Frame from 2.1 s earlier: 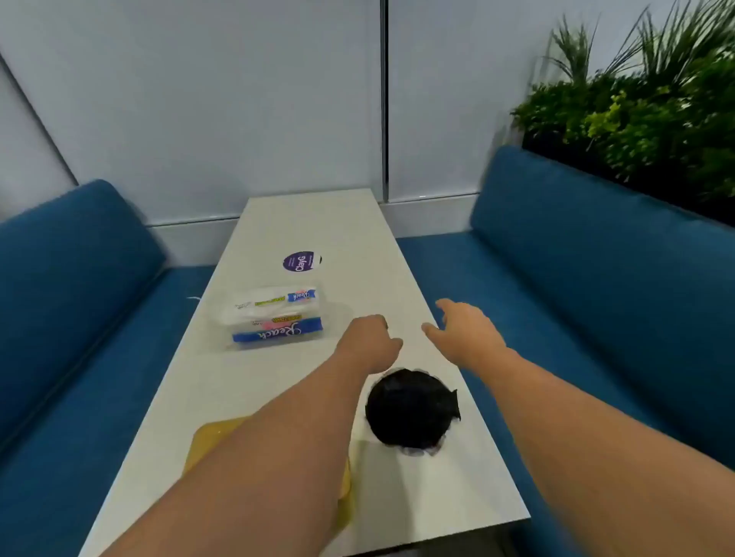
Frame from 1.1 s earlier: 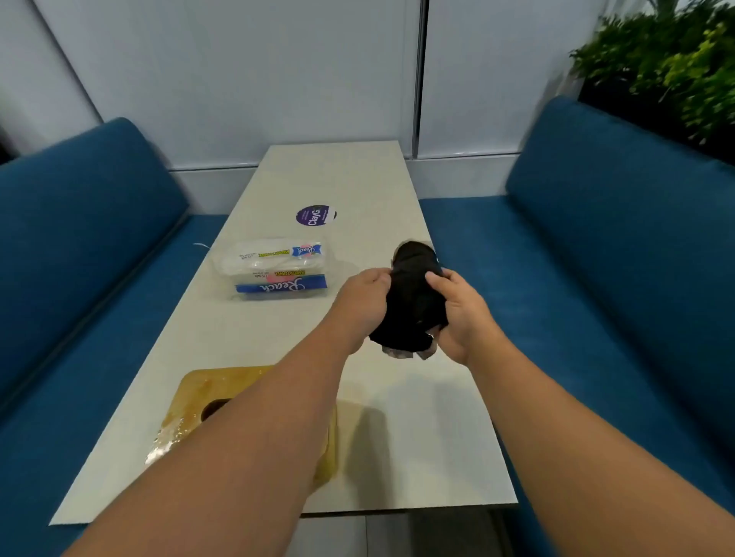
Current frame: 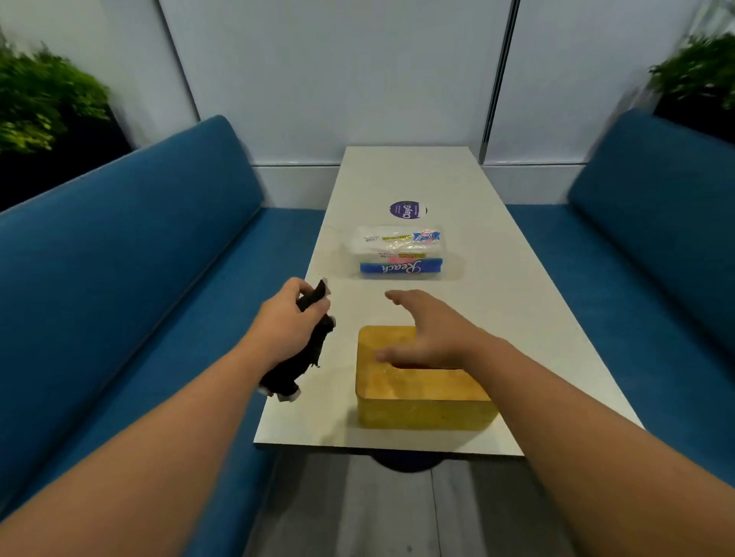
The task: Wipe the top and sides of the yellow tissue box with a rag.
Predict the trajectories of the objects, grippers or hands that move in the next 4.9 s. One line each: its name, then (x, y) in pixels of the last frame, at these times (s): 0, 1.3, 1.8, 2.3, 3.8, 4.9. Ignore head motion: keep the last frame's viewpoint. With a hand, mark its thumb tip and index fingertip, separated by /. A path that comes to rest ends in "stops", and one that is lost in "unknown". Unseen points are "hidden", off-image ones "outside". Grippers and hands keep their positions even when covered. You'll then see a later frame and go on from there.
black rag: (299, 345) (332, 347) (349, 349) (369, 345) (326, 371) (319, 387)
left hand: (329, 292)/(318, 299) (381, 325)/(380, 322) (387, 326)/(387, 317) (405, 332)/(403, 326) (365, 345)/(365, 344) (363, 350)/(365, 348)
right hand: (373, 352)/(383, 293) (404, 409)/(396, 323) (419, 407)/(408, 323) (418, 406)/(408, 327) (416, 406)/(409, 324) (406, 404)/(399, 324)

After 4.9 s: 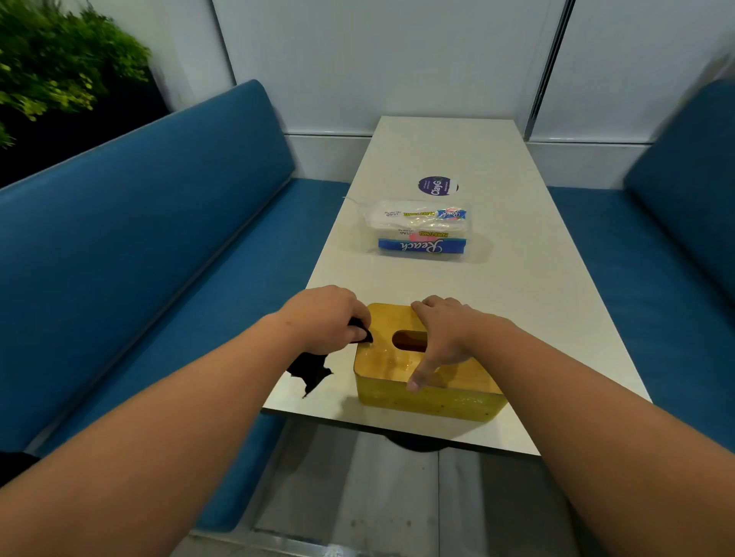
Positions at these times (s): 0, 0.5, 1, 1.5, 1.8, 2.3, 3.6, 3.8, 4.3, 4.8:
black rag: (315, 359) (317, 375) (314, 376) (323, 368) (326, 367) (323, 320) (346, 343) (358, 337) (358, 329) (371, 320)
left hand: (366, 327)/(369, 325) (375, 339)/(380, 340) (373, 339)/(375, 338) (379, 334)/(382, 334) (382, 329)/(384, 328) (372, 281)/(364, 271) (383, 318)/(393, 307) (397, 312)/(408, 303) (397, 309)/(409, 302) (417, 314)/(428, 308)
right hand: (404, 386)/(409, 304) (405, 387)/(410, 304) (405, 386)/(410, 303) (405, 386)/(410, 303) (405, 386)/(410, 303) (406, 385)/(410, 303) (436, 385)/(435, 303) stops

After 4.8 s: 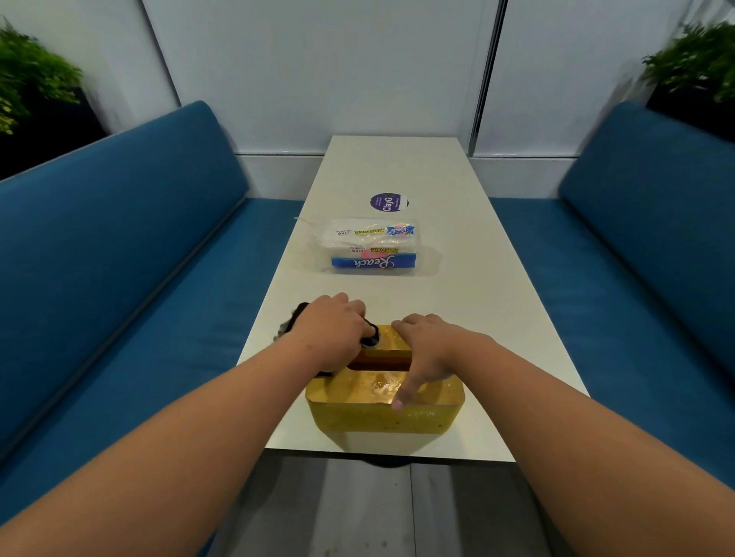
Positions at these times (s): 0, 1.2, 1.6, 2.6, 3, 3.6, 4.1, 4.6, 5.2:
black rag: (323, 342) (317, 342) (350, 337) (341, 341) (354, 340) (389, 343) (391, 338) (382, 335) (333, 329)
left hand: (367, 332)/(378, 325) (361, 332)/(372, 324) (395, 330)/(406, 323) (384, 331)/(396, 322) (399, 330)/(406, 323) (428, 332)/(437, 326) (428, 331)/(441, 325) (421, 334)/(438, 328) (368, 327)/(389, 320)
right hand: (391, 406)/(389, 324) (415, 407)/(408, 323) (415, 409)/(407, 326) (439, 409)/(433, 322) (438, 410)/(431, 323) (438, 410)/(432, 328) stops

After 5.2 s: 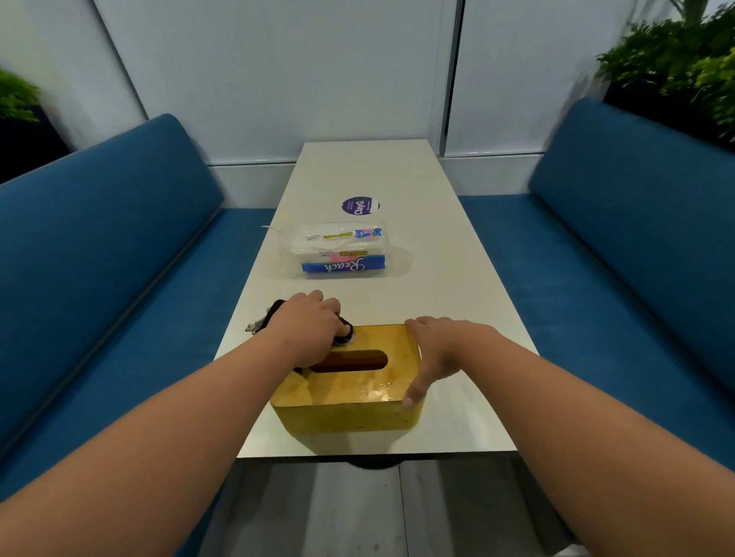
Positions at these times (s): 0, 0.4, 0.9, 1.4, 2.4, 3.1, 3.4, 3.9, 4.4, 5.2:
black rag: (299, 334) (255, 346) (234, 388) (231, 402) (252, 406) (242, 379) (251, 366) (241, 381) (233, 405) (289, 438)
left hand: (333, 330)/(355, 321) (297, 335)/(316, 326) (282, 376)/(304, 364) (279, 378)/(298, 364) (303, 380)/(322, 375) (281, 355)/(303, 344) (291, 351)/(310, 341) (287, 357)/(308, 346) (277, 377)/(295, 363) (330, 385)/(332, 385)
right hand: (400, 405)/(400, 326) (356, 409)/(345, 324) (353, 415)/(336, 326) (351, 417)/(336, 327) (351, 415)/(336, 326) (353, 413)/(336, 325) (351, 411)/(335, 326) (353, 413)/(337, 325) (366, 409)/(349, 320) (377, 413)/(362, 327)

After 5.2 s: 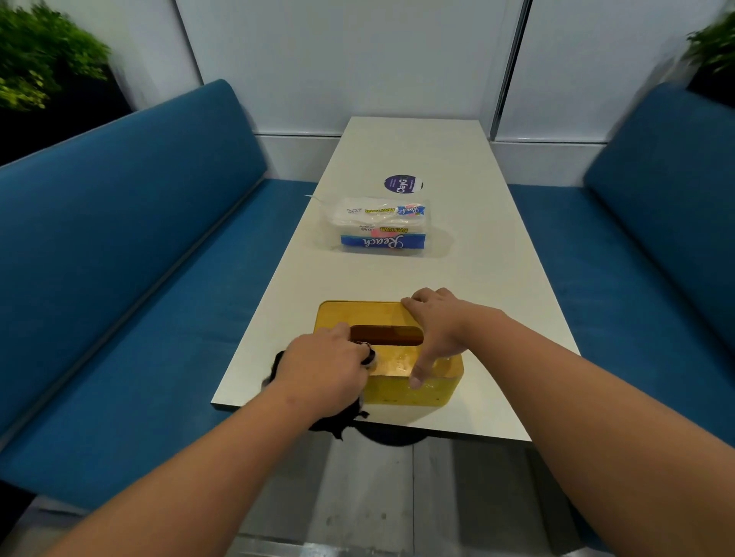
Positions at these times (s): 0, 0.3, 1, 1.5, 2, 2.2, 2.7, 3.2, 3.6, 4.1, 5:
black rag: (322, 396) (329, 394) (320, 335) (346, 323) (341, 311) (391, 269) (455, 258) (460, 330) (451, 330) (442, 339) (407, 357)
left hand: (365, 351)/(365, 353) (373, 350)/(375, 349) (361, 302)/(370, 295) (390, 307)/(405, 302) (364, 268)/(376, 250) (391, 220)/(386, 197) (426, 212)/(440, 208) (405, 382)/(388, 299) (407, 371)/(385, 302) stops
right hand: (408, 385)/(398, 301) (408, 384)/(399, 301) (423, 381)/(420, 300) (423, 381)/(420, 300) (412, 359)/(423, 284) (391, 216)/(395, 210) (435, 233)/(452, 183) (447, 325)/(439, 304) (441, 325)/(434, 311) (434, 337)/(424, 324) (400, 359)/(394, 350)

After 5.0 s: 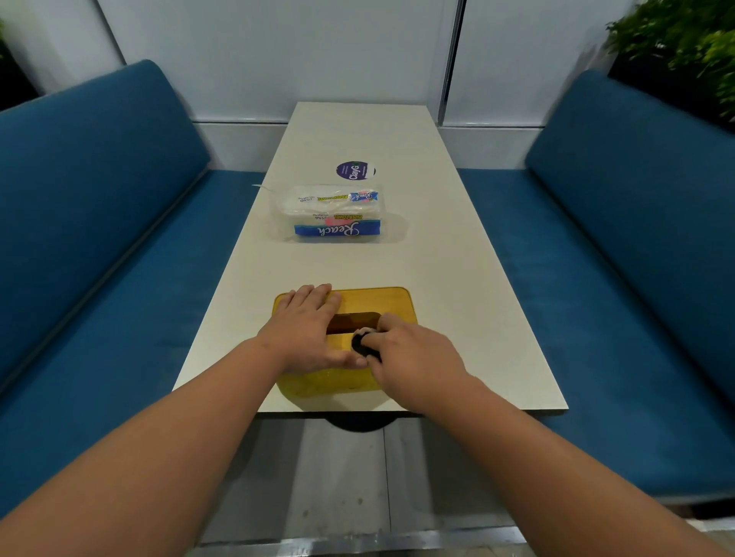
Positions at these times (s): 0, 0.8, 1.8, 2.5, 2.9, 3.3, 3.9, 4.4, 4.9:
black rag: (369, 343) (398, 320) (365, 302) (379, 296) (262, 283) (247, 350) stops
left hand: (368, 358)/(343, 291) (369, 360)/(343, 290) (368, 361)/(343, 291) (363, 281)/(344, 272) (267, 244)/(258, 245) (268, 320)/(248, 313) (273, 320)/(249, 313) (269, 311)/(250, 315) (274, 320)/(255, 312)
right hand: (362, 345)/(355, 337) (394, 317)/(387, 308) (364, 300)/(358, 295) (355, 268)/(353, 261) (299, 281)/(304, 252) (320, 367)/(313, 325) (326, 372)/(306, 320) (322, 377)/(323, 340) (328, 373)/(322, 333)

